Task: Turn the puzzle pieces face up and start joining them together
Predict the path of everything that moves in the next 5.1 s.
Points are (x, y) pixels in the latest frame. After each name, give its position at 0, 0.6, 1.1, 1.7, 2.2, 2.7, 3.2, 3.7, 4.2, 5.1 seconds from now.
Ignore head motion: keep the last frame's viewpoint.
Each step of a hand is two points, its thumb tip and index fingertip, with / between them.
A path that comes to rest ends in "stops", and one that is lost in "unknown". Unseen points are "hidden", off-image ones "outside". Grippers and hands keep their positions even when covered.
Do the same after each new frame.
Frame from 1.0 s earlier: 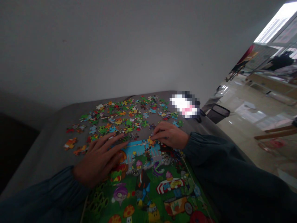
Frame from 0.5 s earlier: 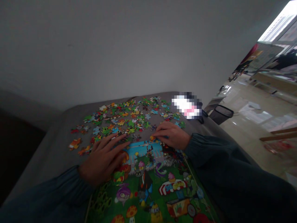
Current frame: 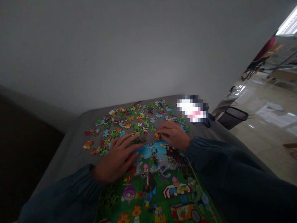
orange puzzle piece: (158, 136) (158, 133) (159, 134) (159, 135) (159, 135) (159, 135) (160, 136) (163, 138) (164, 141) (165, 144)
left hand: (137, 154)/(144, 146) (167, 202)/(174, 173) (170, 216)/(184, 190) (177, 215)/(184, 185) (177, 214)/(184, 184) (179, 216)/(184, 184) (154, 177)/(159, 157) (135, 157)/(139, 145) (134, 158)/(139, 147) (127, 150)/(132, 141)
right hand: (160, 133)/(155, 134) (161, 133)/(155, 132) (162, 132)/(156, 132) (162, 133)/(156, 132) (162, 133)/(156, 133) (162, 133)/(156, 133) (163, 135)/(159, 135) (165, 138)/(161, 137) (165, 140)/(162, 140) (166, 143)/(163, 144)

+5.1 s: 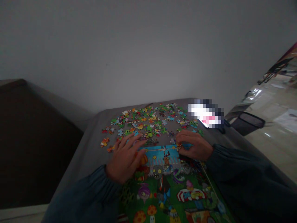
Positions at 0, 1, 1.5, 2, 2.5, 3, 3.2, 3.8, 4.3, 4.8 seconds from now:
orange puzzle piece: (179, 146) (178, 146) (176, 146) (180, 151) (176, 148) (174, 147) (174, 146) (173, 147) (172, 147) (172, 144)
left hand: (143, 149)/(146, 141) (128, 139)/(131, 134) (129, 141)/(133, 134) (120, 135)/(120, 127) (130, 156)/(135, 151) (130, 183)/(139, 167) (135, 179)/(140, 168) (135, 187)/(129, 176) (129, 183)/(122, 174) (134, 189)/(133, 175)
right hand: (180, 145)/(178, 147) (181, 146)/(178, 148) (179, 147)/(176, 148) (181, 148)/(179, 151) (180, 147)/(175, 149) (178, 149)/(173, 148) (177, 148)/(172, 147) (177, 147)/(171, 149) (176, 147)/(171, 149) (177, 144)/(171, 145)

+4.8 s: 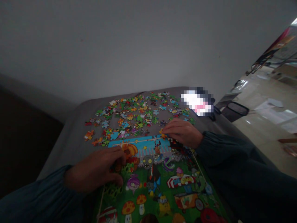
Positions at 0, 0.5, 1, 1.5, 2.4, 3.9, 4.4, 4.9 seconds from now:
left hand: (122, 183)/(120, 168) (129, 169)/(126, 165) (134, 165)/(136, 156) (133, 165)/(137, 156) (134, 154)/(141, 151) (130, 145)/(137, 143) (134, 143)/(139, 141) (133, 145)/(139, 143)
right hand: (167, 133)/(161, 135) (166, 135)/(159, 134) (165, 132)/(158, 127) (153, 118)/(150, 111) (157, 120)/(155, 118) (132, 116)/(130, 112) (150, 104)/(147, 101) (144, 120)/(141, 111)

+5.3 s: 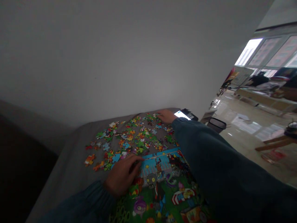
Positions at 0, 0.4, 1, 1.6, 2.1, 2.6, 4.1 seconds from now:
left hand: (140, 164)/(144, 162) (139, 164)/(144, 163) (139, 165)/(143, 164) (139, 164)/(144, 163) (140, 164)/(144, 163) (138, 163)/(143, 162) (132, 158)/(128, 153)
right hand: (158, 116)/(156, 114) (156, 118)/(157, 116) (158, 114)/(158, 115) (161, 118)/(160, 118) (163, 114)/(162, 118) (171, 127)/(167, 124) (165, 150)/(157, 146)

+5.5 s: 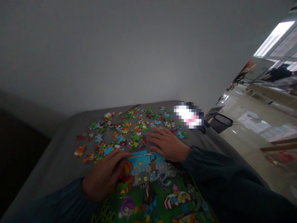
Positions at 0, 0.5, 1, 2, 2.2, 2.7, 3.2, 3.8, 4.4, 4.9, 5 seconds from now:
green puzzle piece with dark spots: hidden hidden (128, 162) (145, 151) (145, 149) (144, 149) (139, 159) (137, 158) (135, 158) (136, 156) (137, 154)
green patterned puzzle piece: hidden hidden hidden (97, 160) (97, 160) (98, 156) (114, 156) (131, 172) (134, 166) (137, 167) (137, 165)
left hand: (125, 161)/(132, 157) (125, 164)/(133, 161) (129, 165)/(127, 155) (97, 152)/(96, 149) (100, 160)/(98, 152) (100, 160)/(95, 158) (118, 156)/(121, 153) (141, 172)/(140, 177) (142, 171)/(138, 171) (139, 165)/(139, 165) (138, 164)/(139, 162)
right hand: (151, 149)/(147, 141) (149, 152)/(141, 145) (129, 169)/(124, 161) (148, 150)/(147, 152) (148, 149)/(145, 147) (146, 149)/(147, 148) (141, 159)/(145, 157) (139, 157)/(142, 158) (136, 157)/(141, 158) (137, 156)/(142, 155) (138, 154)/(143, 153)

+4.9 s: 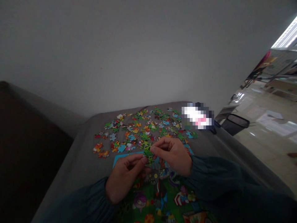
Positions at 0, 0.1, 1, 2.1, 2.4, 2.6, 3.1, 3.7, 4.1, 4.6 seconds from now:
green puzzle piece with dark spots: (148, 152) (148, 150) (147, 153) (146, 153) (146, 152) (145, 154) (140, 150) (137, 145) (121, 135) (89, 125)
green patterned puzzle piece: (149, 160) (149, 159) (146, 162) (147, 161) (147, 160) (147, 160) (145, 156) (141, 152) (126, 141) (91, 133)
left hand: (151, 160)/(150, 161) (150, 159)/(150, 158) (148, 156)/(145, 145) (149, 158)/(146, 146) (148, 158)/(145, 148) (148, 159)/(146, 154) (144, 153)/(137, 143) (138, 150)/(134, 141) (125, 139)/(119, 134) (96, 128)/(90, 127)
right hand: (149, 151)/(153, 151) (149, 149)/(153, 149) (150, 149)/(150, 146) (149, 153)/(148, 150) (148, 155)/(148, 151) (148, 158)/(148, 154) (182, 177)/(178, 168) (182, 184)/(182, 174) (181, 178)/(177, 174) (161, 96)/(162, 98)

